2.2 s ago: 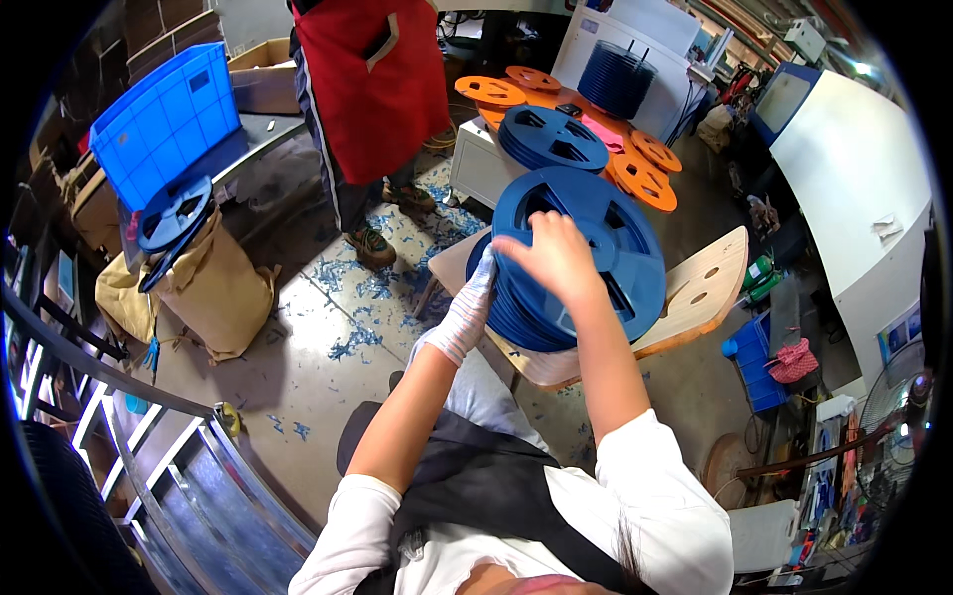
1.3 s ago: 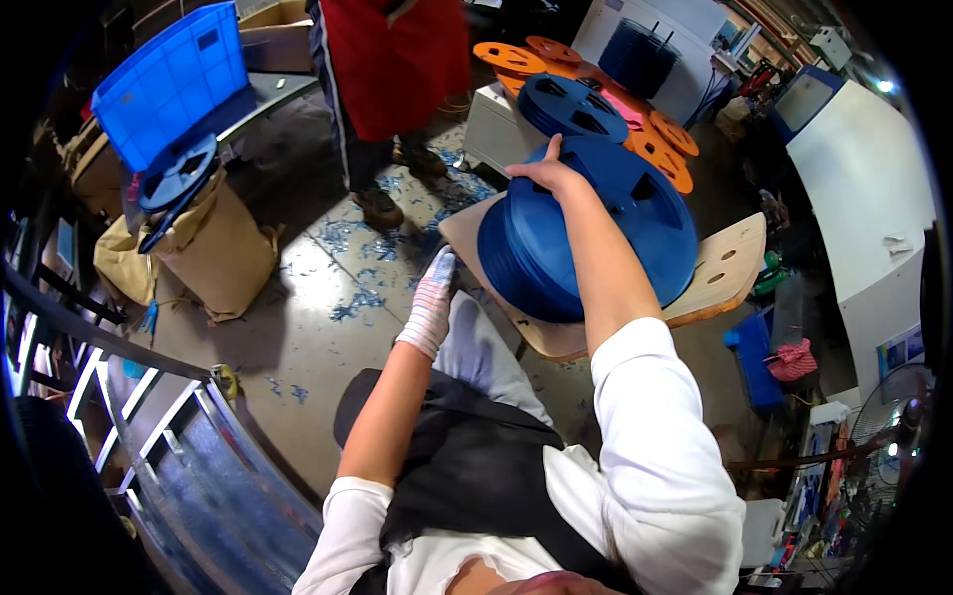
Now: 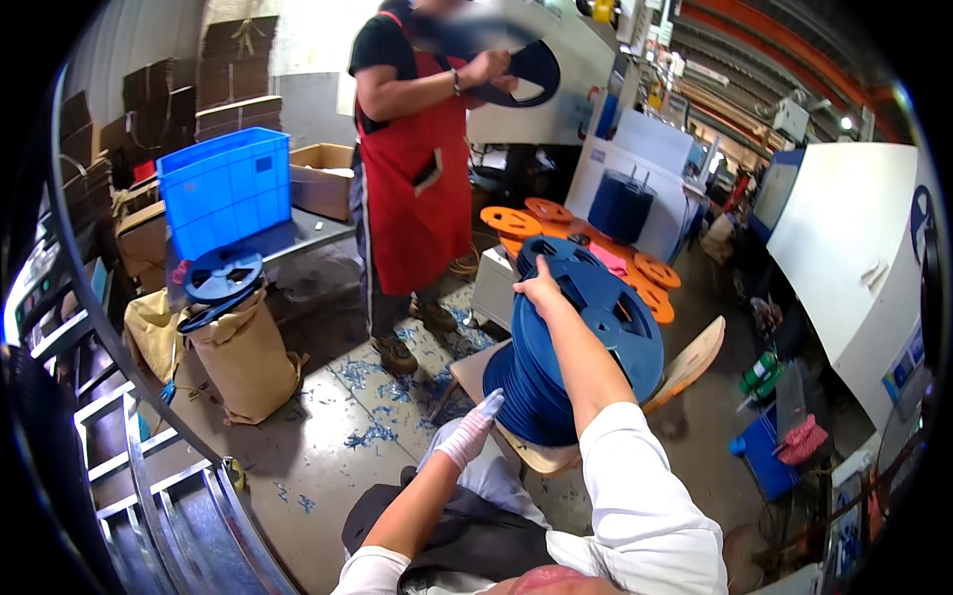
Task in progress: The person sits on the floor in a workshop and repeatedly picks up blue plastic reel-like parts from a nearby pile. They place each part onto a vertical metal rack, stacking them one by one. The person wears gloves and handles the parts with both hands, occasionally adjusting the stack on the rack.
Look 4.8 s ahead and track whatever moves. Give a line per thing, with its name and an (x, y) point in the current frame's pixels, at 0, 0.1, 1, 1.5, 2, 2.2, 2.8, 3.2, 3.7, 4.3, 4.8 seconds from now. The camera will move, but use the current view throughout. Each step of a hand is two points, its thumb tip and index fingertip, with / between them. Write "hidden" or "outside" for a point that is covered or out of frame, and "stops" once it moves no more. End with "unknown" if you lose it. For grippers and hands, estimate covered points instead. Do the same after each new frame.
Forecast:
stack of blue plastic reels: (590, 320) (585, 311) (315, 408) (332, 496) (354, 484) (360, 491) (365, 506) (361, 487) (347, 490) (359, 487) (386, 484)
small bunch of blue plastic reels: hidden hidden hidden hidden hidden hidden (253, 546) (254, 544) (220, 582) (337, 487) (318, 470)
left hand: (497, 399)/(502, 391) (483, 406)/(487, 389) (252, 508)/(245, 495) (299, 546)/(271, 534) (375, 507)/(317, 482) (363, 514)/(310, 494) (256, 572)/(275, 525) (258, 577)/(275, 527) (255, 590)/(244, 558) (356, 510)/(311, 478) (322, 501)/(277, 468)
right hand: (516, 289)/(540, 255) (511, 265)/(539, 231) (426, 337)/(388, 284) (420, 483)/(401, 447) (438, 515)/(420, 506) (443, 512)/(423, 506) (440, 500)/(422, 501) (429, 494)/(412, 488) (424, 501)/(408, 493) stops

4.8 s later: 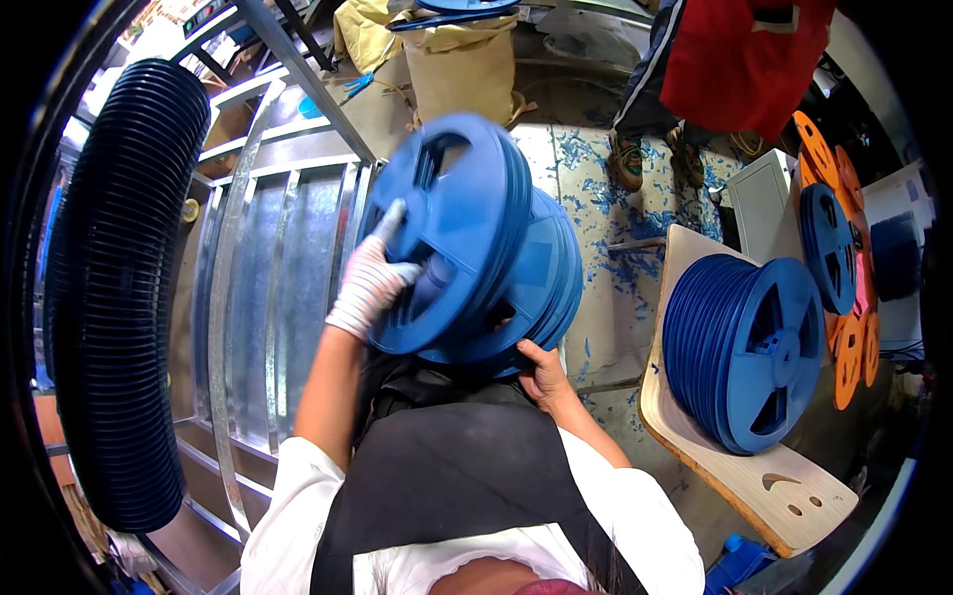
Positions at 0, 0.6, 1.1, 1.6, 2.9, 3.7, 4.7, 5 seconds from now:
stack of blue plastic reels: (506, 290) (505, 283) (515, 283) (476, 261) (503, 259) (486, 205) (477, 188) (475, 196)
small bunch of blue plastic reels: (444, 231) (353, 228) (346, 225) (299, 226) (379, 175) (170, 115) (206, 66) (209, 63)
left hand: (422, 266)/(402, 203) (344, 260)/(408, 227) (356, 259)/(426, 236) (336, 261)/(322, 227) (379, 244)/(361, 177) (181, 133)/(189, 125) (195, 89)/(208, 73) (213, 78)/(208, 77)
right hand: (520, 343)/(515, 317) (533, 342)/(524, 318) (534, 337)/(524, 314) (528, 331)/(523, 307) (551, 312)/(539, 292) (475, 208)/(482, 202) (471, 180)/(475, 180) (471, 184)/(474, 186)

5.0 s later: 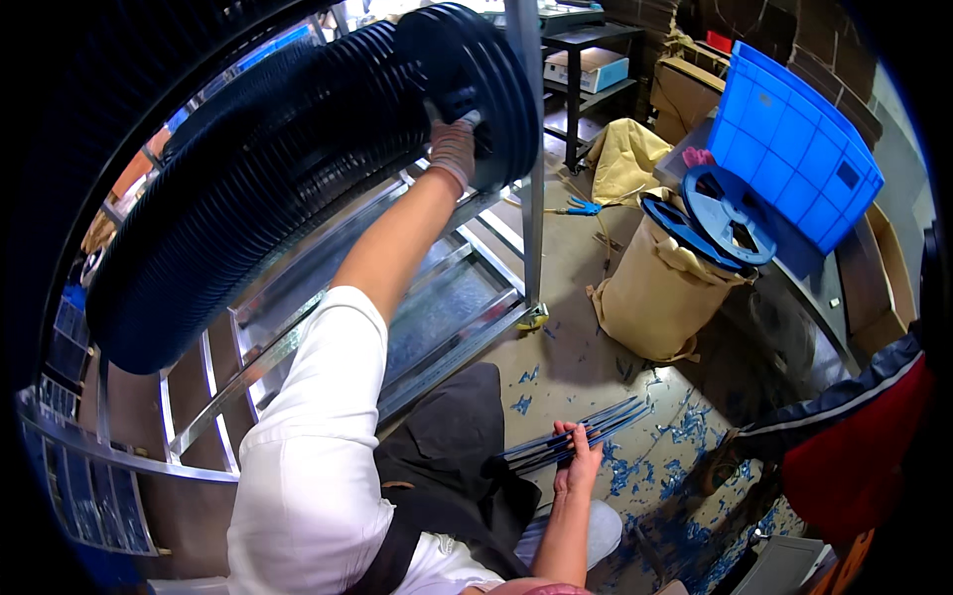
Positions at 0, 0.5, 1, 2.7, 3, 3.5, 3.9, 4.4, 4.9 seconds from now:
stack of blue plastic reels: (575, 436) (571, 435) (567, 437) (550, 436) (551, 438) (569, 432) (596, 431) (558, 517) (536, 517)
small bunch of blue plastic reels: (466, 97) (495, 102) (490, 101) (461, 107) (452, 101) (460, 107) (464, 120) stops
left hand: (462, 113)/(459, 104) (522, 122)/(465, 115) (511, 111)/(462, 114) (458, 95)/(478, 106) (451, 106)/(456, 108) (460, 105)/(459, 121) (413, 268)/(432, 252) (492, 475)/(504, 425) (455, 442)/(496, 396)
right hand: (581, 426)/(582, 426) (580, 422)/(581, 423) (574, 423)/(576, 424) (552, 428)/(553, 429) (550, 432)/(553, 432) (563, 442)/(574, 426) (593, 512)/(618, 480) (487, 589)/(521, 575) outside/(538, 570)

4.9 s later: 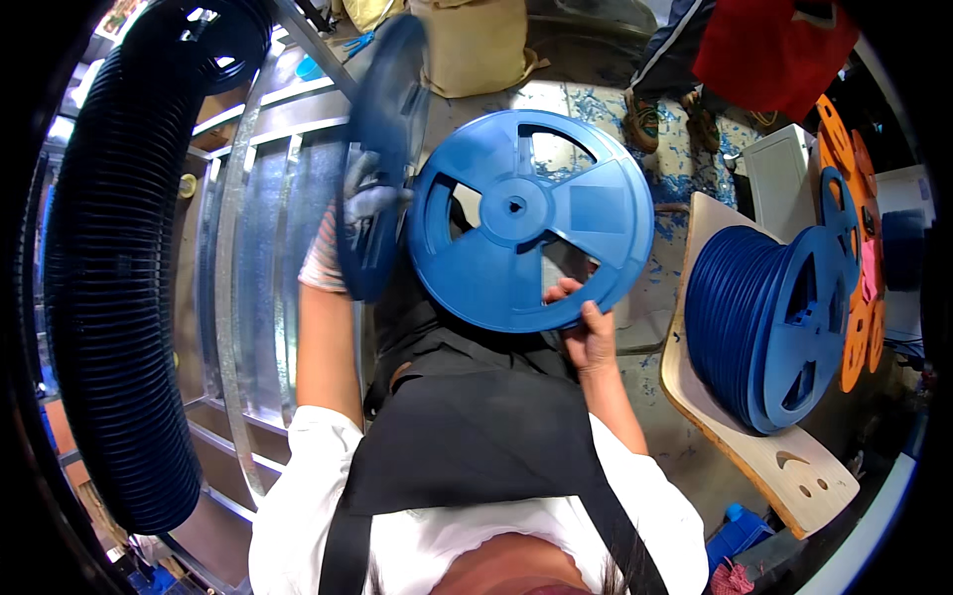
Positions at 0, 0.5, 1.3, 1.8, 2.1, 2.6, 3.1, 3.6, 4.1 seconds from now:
stack of blue plastic reels: (529, 220) (551, 217) (576, 222) (557, 217) (555, 221) (539, 212) (583, 237) (583, 219) (599, 211)
single blue plastic reel: (381, 156) (292, 235) (299, 245) outside outside stops
small bunch of blue plastic reels: hidden hidden hidden hidden hidden hidden (505, 199) (347, 195) (350, 203)
left hand: (391, 193)/(392, 150) (305, 268)/(342, 218) (298, 280)/(341, 234) outside (414, 34)/(446, 42) (392, 200)/(384, 179) (479, 223)/(453, 168) (336, 232)/(385, 193) (337, 241)/(402, 204)
right hand: (590, 301)/(582, 267) (643, 290)/(627, 264) (657, 299)/(643, 274) (639, 279)/(622, 262) (639, 281)/(620, 263) (626, 274)/(607, 253) (638, 283)/(605, 261) (665, 285)/(639, 265) (674, 281)/(652, 260)

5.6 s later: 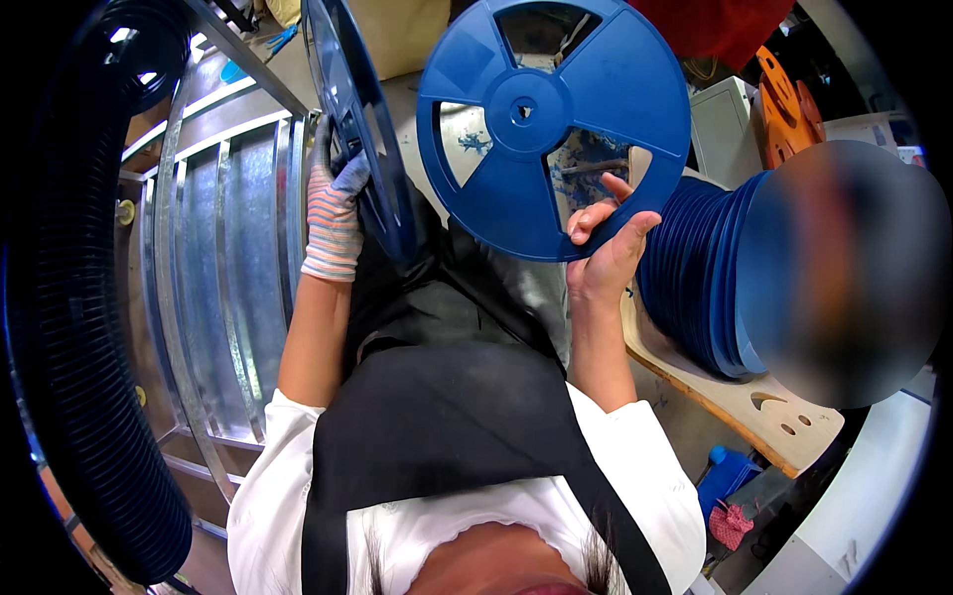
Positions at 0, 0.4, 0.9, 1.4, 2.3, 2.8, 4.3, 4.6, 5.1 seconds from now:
stack of blue plastic reels: (548, 126) (381, 165) hidden hidden hidden hidden hidden hidden hidden
small bunch of blue plastic reels: (357, 126) (366, 173) (370, 174) (355, 201) (333, 235) (344, 13) (145, 122) (154, 106) outside
thick stack of blue plastic reels: hidden hidden (783, 251) (767, 279) (771, 298) (806, 146) outside outside hidden
left hand: (367, 149)/(352, 125) (419, 224)/(421, 196) (416, 227)/(426, 209) (380, 233)/(400, 222) (336, 240)/(363, 252) (285, 25)/(396, 58) (133, 130)/(233, 88) (155, 100)/(239, 79) outside
right hand: (664, 221)/(605, 180) (363, 293)/(375, 215) (725, 189)/(770, 206) (742, 196)/(734, 215) (713, 237)/(715, 244) (808, 136)/(793, 144) unknown

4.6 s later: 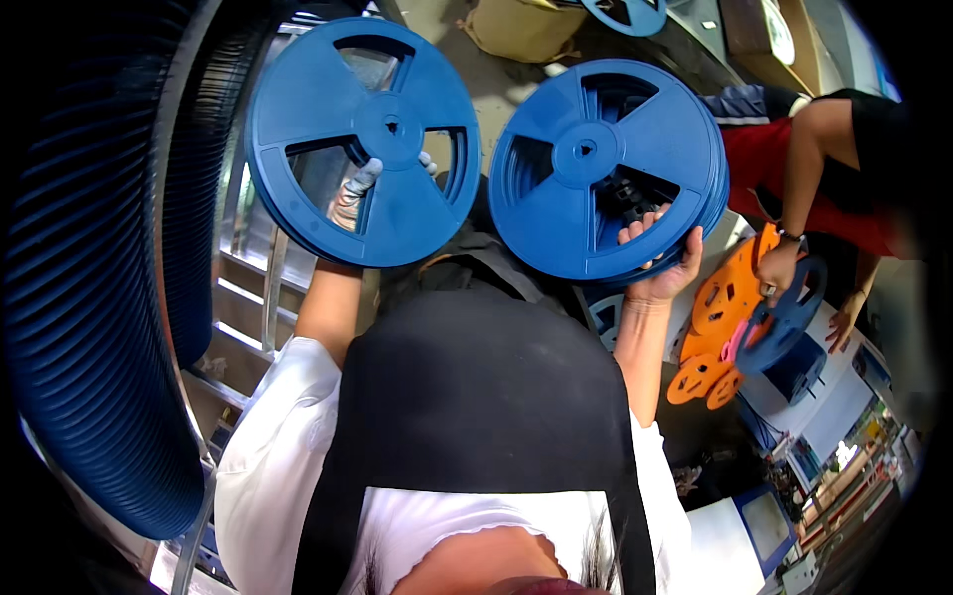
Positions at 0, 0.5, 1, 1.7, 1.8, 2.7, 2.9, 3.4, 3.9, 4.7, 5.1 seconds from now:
small bunch of blue plastic reels: (365, 141) (447, 150) (491, 142) (409, 124) (405, 129) (309, 49) (309, 44) (307, 1) (309, 4) hidden hidden
thick stack of blue plastic reels: (608, 171) (592, 158) (602, 146) (605, 197) (605, 194) (587, 208) (583, 206) (582, 198) (588, 203) (662, 194) (687, 212)
left hand: (377, 162)/(411, 146) (470, 174)/(488, 171) (483, 158)/(522, 170) (379, 149)/(449, 130) (378, 158)/(446, 138) (344, 50)/(333, 39) (332, 42)/(332, 31) (274, 10)/outside (270, 20)/outside (356, 139)/(370, 133) (550, 144)/(526, 101)
right hand: (701, 226)/(663, 218) (596, 195)/(575, 189) (557, 201)/(541, 190) (669, 209)/(645, 203) (666, 209)/(643, 202) (626, 216)/(607, 215) (620, 215)/(603, 215) (613, 215)/(595, 215) (623, 215)/(602, 211) (746, 299)/(718, 294) (752, 317)/(727, 306)

